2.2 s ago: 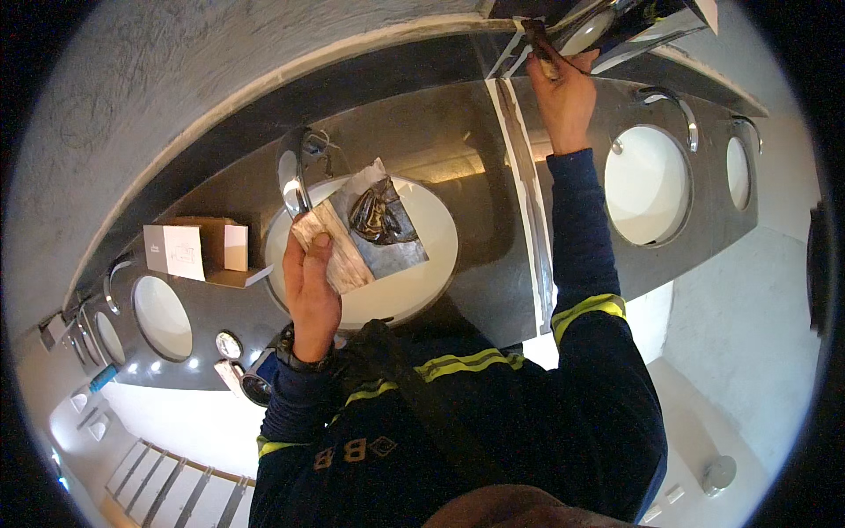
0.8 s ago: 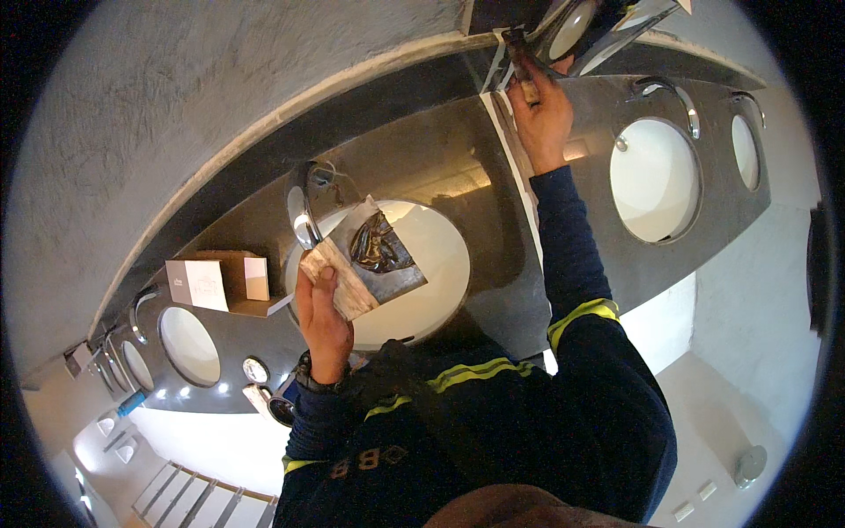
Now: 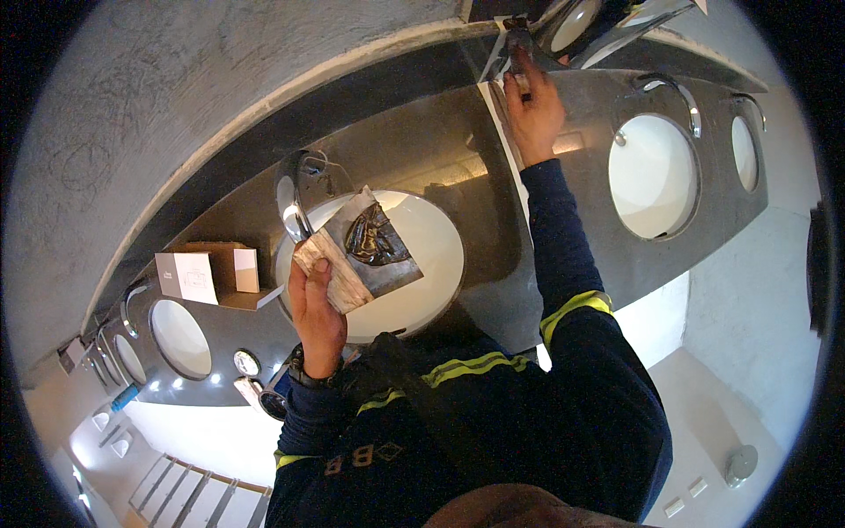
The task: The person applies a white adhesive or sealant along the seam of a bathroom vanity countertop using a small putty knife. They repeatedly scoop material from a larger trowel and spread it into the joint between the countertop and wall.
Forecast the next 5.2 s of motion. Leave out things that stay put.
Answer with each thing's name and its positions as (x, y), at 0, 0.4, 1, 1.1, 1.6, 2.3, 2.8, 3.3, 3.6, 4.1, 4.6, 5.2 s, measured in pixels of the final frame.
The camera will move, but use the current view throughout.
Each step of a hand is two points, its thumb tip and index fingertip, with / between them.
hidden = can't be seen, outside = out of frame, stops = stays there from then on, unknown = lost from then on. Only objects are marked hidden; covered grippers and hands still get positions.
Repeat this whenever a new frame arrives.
wide metal scraper with wooden grip: (358, 252) (357, 252) (348, 253) (344, 256) (341, 254) (344, 255) (342, 258) (338, 257) (337, 257) (349, 255) (349, 258) (354, 261)
small putty knife: (519, 55) (504, 72) (499, 99) (498, 99) (496, 91) (511, 82) (509, 101) (497, 97) (495, 97) (507, 102) (508, 95) (505, 83)
left hand: (324, 268)/(317, 244) (327, 268)/(318, 245) (310, 268)/(305, 244) (309, 269)/(300, 246) (304, 269)/(294, 242) (311, 272)/(300, 246) (308, 274)/(299, 248) (315, 276)/(294, 252) (316, 277)/(293, 252) (311, 268)/(306, 244) (311, 275)/(308, 250) (325, 287)/(310, 259)
right hand: (507, 77)/(519, 55) (505, 93)/(515, 72) (508, 102)/(503, 99) (505, 99)/(499, 98) (504, 91)/(494, 89) (521, 66)/(510, 62) (523, 100)/(513, 97) (505, 98)/(495, 101) (503, 92)/(492, 98) (518, 109)/(513, 104) (517, 73)/(509, 81) (518, 62)/(519, 64)

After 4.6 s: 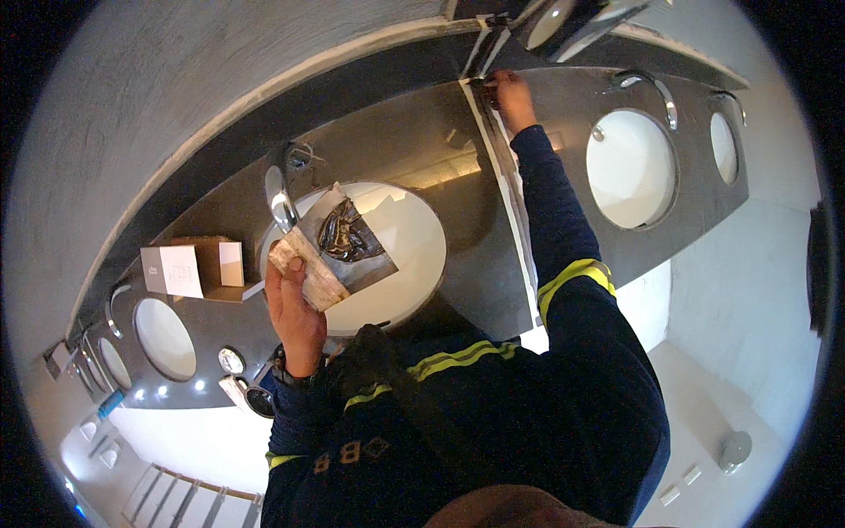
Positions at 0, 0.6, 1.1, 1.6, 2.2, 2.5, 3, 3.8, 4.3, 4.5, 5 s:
wide metal scraper with wooden grip: (333, 248) (337, 251) (327, 250) (320, 251) (317, 252) (314, 252) (321, 251) (319, 253) (316, 254) (316, 254) (324, 253)
small putty knife: (487, 92) (485, 81) (510, 93) (490, 93) (473, 88) (464, 87) (476, 96) (476, 92) (476, 91) (479, 95) (488, 101)
left hand: (296, 265)/(292, 241) (308, 278)/(294, 249) (301, 271)/(290, 250) (304, 273)/(281, 250) (286, 262)/(282, 242) (286, 263)/(279, 240) (301, 274)/(284, 252) (290, 271)/(282, 251) (301, 275)/(283, 252) stops
right hand: (496, 71)/(489, 78) (498, 60)/(499, 62) (524, 92)/(522, 89) (489, 104)/(497, 101) (467, 97)/(477, 92) (452, 100)/(464, 88) (487, 98)/(485, 100) (470, 92)/(472, 96) (480, 91)/(474, 94) (488, 99)/(487, 100) (499, 100)/(496, 95)

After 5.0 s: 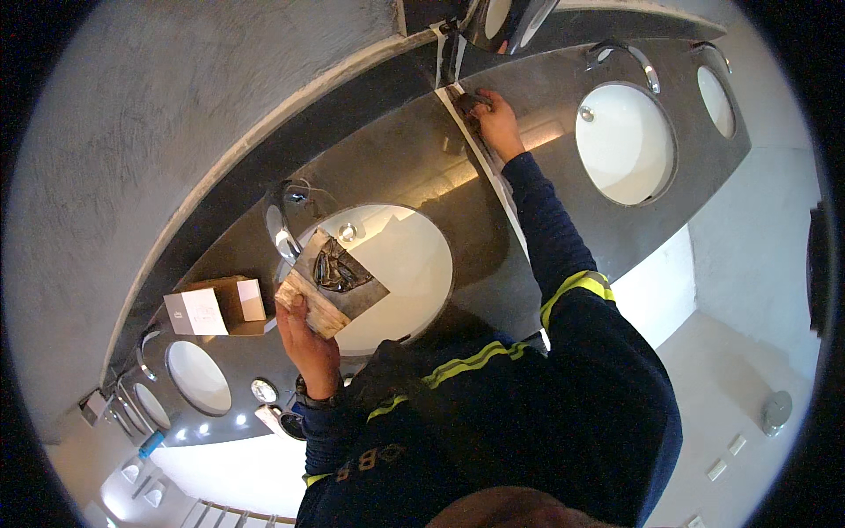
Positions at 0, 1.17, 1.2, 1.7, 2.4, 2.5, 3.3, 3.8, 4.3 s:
small putty knife: (469, 104) (469, 110) (467, 110) (457, 97) (443, 96) (443, 97) (460, 100) stops
left hand: (308, 304)/(297, 286) (311, 302)/(296, 285) (312, 303)/(295, 285) (304, 305)/(288, 290) (288, 301)/(283, 282) (293, 299)/(281, 282) (317, 306)/(297, 288) (301, 305)/(297, 289) (316, 307)/(293, 290)
right hand: (479, 101)/(476, 97) (483, 113)/(487, 108) (479, 115)/(484, 109) (458, 109)/(467, 102) (437, 110)/(444, 102) (434, 111)/(442, 105) (469, 110)/(467, 92) (457, 106)/(463, 91) (458, 109)/(464, 97)

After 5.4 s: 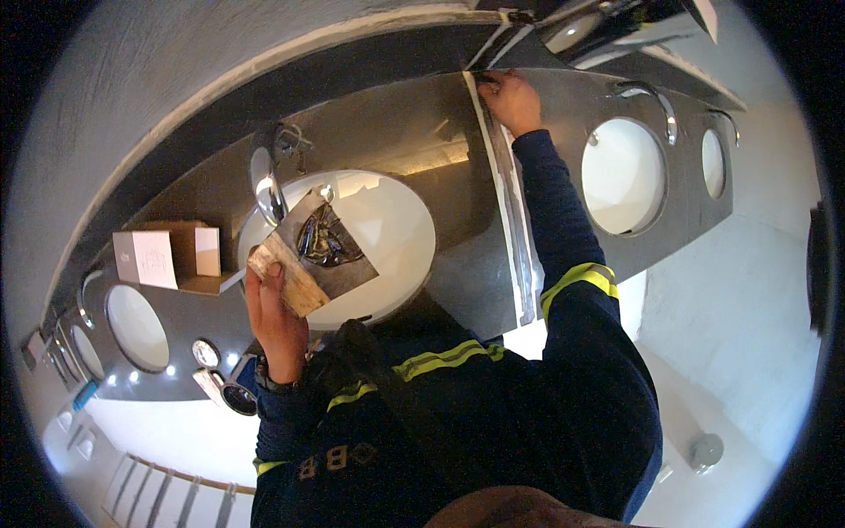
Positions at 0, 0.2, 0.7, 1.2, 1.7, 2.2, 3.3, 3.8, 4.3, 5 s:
wide metal scraper with wooden grip: (313, 255) (317, 252) (321, 252) (322, 252) (389, 199) (321, 226) (287, 236) (289, 239) (289, 242) (282, 242)
small putty knife: (486, 82) (490, 82) (497, 93) (514, 133) (453, 193) (485, 93) (487, 76) (503, 62) (509, 55) (477, 88)
left hand: (287, 280)/(274, 256) (292, 281)/(279, 256) (285, 271)/(275, 249) (287, 279)/(282, 254) (340, 195)/(356, 173) (277, 226)/(294, 194) (251, 241)/(266, 217) (255, 245)/(268, 219) (254, 247)/(268, 222) (250, 247)/(260, 225)
right hand: (482, 85)/(487, 75) (484, 84)/(491, 73) (495, 96)/(502, 93) (508, 133)/(505, 124) (452, 208)/(439, 170) (492, 94)/(487, 88) (497, 70)/(491, 62) (511, 61)/(504, 52) (519, 66)/(509, 57) (486, 92)/(483, 81)

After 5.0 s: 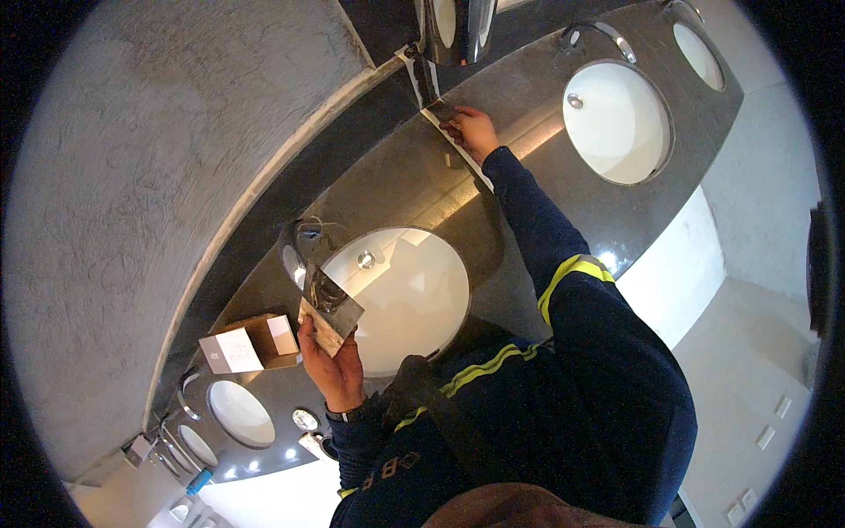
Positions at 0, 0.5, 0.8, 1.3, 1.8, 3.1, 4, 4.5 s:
wide metal scraper with wooden grip: (329, 310) (329, 311) (332, 312) (336, 314) (343, 307) (347, 302) (340, 303) (334, 309)
small putty knife: (446, 116) (445, 110) (444, 97) (451, 79) (437, 70) (449, 71) (452, 115) (444, 102)
right hand: (454, 115)/(448, 106) (451, 107)/(445, 98) (452, 94)/(446, 84) (460, 85)/(453, 76) (440, 89)/(436, 68) (449, 81)/(448, 66) (459, 120)/(453, 118) (451, 100)/(443, 96)

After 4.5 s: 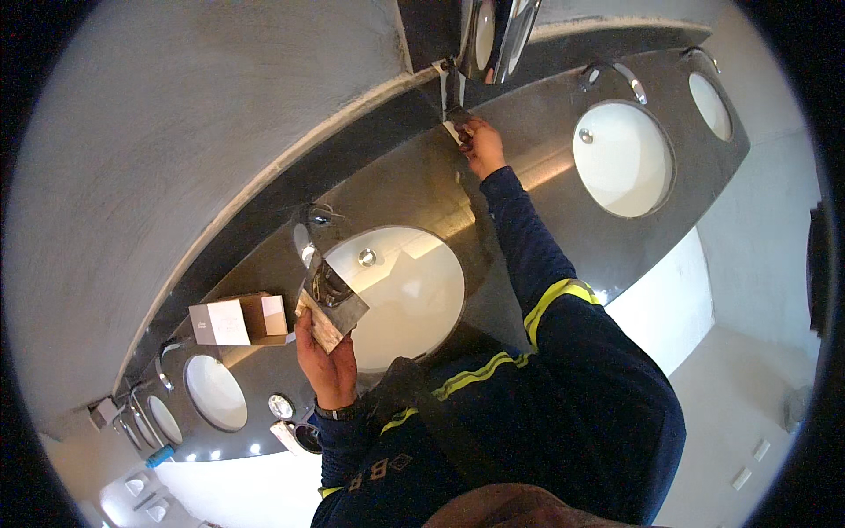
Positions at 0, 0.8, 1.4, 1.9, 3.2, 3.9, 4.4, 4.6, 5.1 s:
wide metal scraper with wooden grip: (329, 304) (342, 467) outside outside outside outside outside outside (170, 499)
small putty knife: (461, 124) (333, 418) outside outside outside outside (173, 481) (172, 449) (173, 441)
left hand: (301, 315)/(311, 293) (331, 491)/(319, 469) outside outside outside outside outside outside (170, 505)/(167, 499)
right hand: (468, 123)/(461, 118) (366, 421)/(329, 407) outside outside outside outside (179, 484)/(174, 480) (173, 455)/(170, 446) (179, 446)/(175, 439)

